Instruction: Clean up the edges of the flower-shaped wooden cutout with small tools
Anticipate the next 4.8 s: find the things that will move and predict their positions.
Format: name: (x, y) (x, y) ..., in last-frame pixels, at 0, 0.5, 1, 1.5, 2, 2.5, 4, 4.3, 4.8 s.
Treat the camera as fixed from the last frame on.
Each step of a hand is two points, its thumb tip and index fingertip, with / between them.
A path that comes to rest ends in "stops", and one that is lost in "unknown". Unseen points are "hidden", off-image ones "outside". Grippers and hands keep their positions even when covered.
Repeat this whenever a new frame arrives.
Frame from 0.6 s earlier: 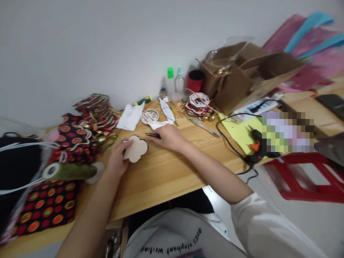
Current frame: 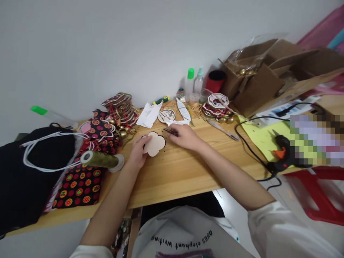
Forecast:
flower-shaped wooden cutout: (154, 144) (155, 149) (153, 148) (154, 147) (153, 146) (155, 147) (153, 134) stops
small dark thread snips: (173, 132) (173, 132) (172, 135) (172, 136) (171, 134) (171, 136) (171, 149) (168, 147) (170, 149)
right hand: (170, 135)/(170, 136) (163, 135)/(171, 142) (162, 138)/(177, 142) (161, 140)/(175, 144) (160, 142)/(168, 144) (161, 145)/(168, 145) (163, 147)/(159, 152) (165, 142)/(158, 149) (162, 146)/(157, 152)

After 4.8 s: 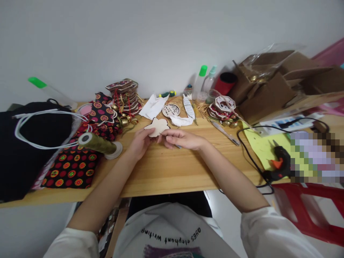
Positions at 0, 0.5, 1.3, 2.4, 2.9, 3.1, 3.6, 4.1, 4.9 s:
small dark thread snips: (172, 143) (169, 151) (171, 147) (169, 149) (167, 144) stops
left hand: (156, 129)/(157, 130) (157, 130)/(158, 130) (159, 132)/(160, 131) (160, 132)/(160, 133) (161, 132)/(159, 136) stops
right hand: (166, 139)/(158, 144) (164, 149)/(163, 160) (161, 142)/(165, 155) (158, 145)/(164, 155) (159, 149)/(163, 156) stops

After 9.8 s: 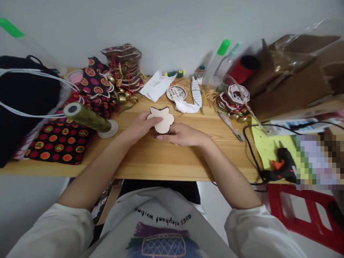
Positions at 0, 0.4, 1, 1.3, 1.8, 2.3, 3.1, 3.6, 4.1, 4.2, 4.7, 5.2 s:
flower-shaped wooden cutout: (161, 120) (161, 120) (160, 121) (159, 121) (160, 121) (161, 121) (161, 121) (160, 121) (160, 122) (159, 122) (155, 113) (162, 119)
small dark thread snips: (168, 133) (168, 134) (166, 136) (165, 137) (166, 136) (166, 136) (166, 136) (165, 137) (164, 139) (164, 139) (164, 138) (182, 112)
left hand: (163, 118)/(164, 117) (163, 118)/(163, 117) (163, 118)/(161, 117) (164, 118)/(161, 116) (164, 118)/(162, 117) (164, 118)/(163, 117) (165, 118)/(163, 117) (164, 117)/(162, 117) (164, 119)/(162, 116) (164, 119)/(162, 116) (156, 109)/(158, 109) (166, 115)/(165, 114)
right hand: (158, 139)/(167, 142) (158, 140)/(162, 142) (157, 141)/(157, 137) (156, 143)/(158, 136) (157, 142)/(158, 138) (158, 142)/(159, 139) (157, 142)/(158, 139) (157, 143)/(159, 138) (156, 143)/(162, 138) (157, 143)/(162, 138) (157, 136)/(168, 142) (168, 110)/(173, 114)

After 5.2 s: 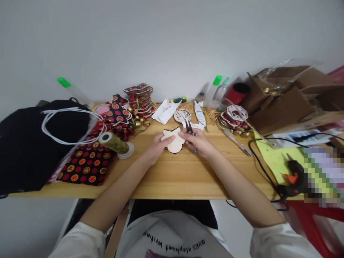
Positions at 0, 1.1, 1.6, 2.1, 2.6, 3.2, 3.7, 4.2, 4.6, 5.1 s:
flower-shaped wooden cutout: (174, 140) (177, 136) (172, 130) (171, 138) (171, 139) (171, 137) (170, 124) (169, 126) (171, 129) (171, 129)
small dark thread snips: (190, 133) (190, 131) (189, 134) (189, 132) (189, 133) (187, 134) (186, 132) (181, 138) stops
left hand: (177, 137)/(175, 135) (176, 138)/(175, 135) (173, 134)/(172, 132) (179, 143)/(178, 144) (181, 140)/(177, 142) (179, 139)/(175, 139) (169, 130)/(166, 132) (166, 129)/(164, 134) (168, 132)/(166, 135) (168, 132)/(165, 136)
right hand: (179, 132)/(182, 134) (181, 134)/(186, 138) (178, 133)/(183, 140) (180, 130)/(187, 138) (179, 133)/(188, 140) (179, 133)/(187, 140) (180, 133)/(182, 142) (178, 137)/(184, 148) stops

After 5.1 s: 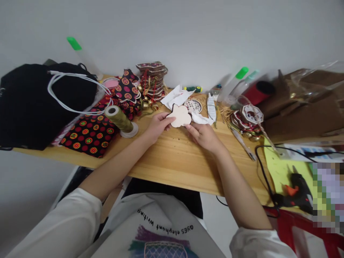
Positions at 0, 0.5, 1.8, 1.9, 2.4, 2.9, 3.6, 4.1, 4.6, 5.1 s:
flower-shaped wooden cutout: (180, 116) (182, 117) (179, 118) (179, 118) (178, 113) (179, 116) (179, 118) (179, 121) stops
left hand: (176, 119)/(172, 122) (179, 121)/(174, 124) (178, 120)/(176, 122) (177, 120)/(175, 122) (177, 120)/(173, 122) (180, 121)/(175, 123) (181, 126)/(176, 128) (184, 128)/(178, 132) (180, 130)/(177, 133) (183, 127)/(178, 132)
right hand: (185, 126)/(189, 137) (185, 127)/(189, 138) (183, 128)/(188, 139) (183, 128)/(188, 139) (189, 120)/(185, 134) (198, 113)/(187, 129) (180, 130)/(180, 128) (181, 128)/(182, 130) (179, 131)/(186, 137) (180, 130)/(185, 136)

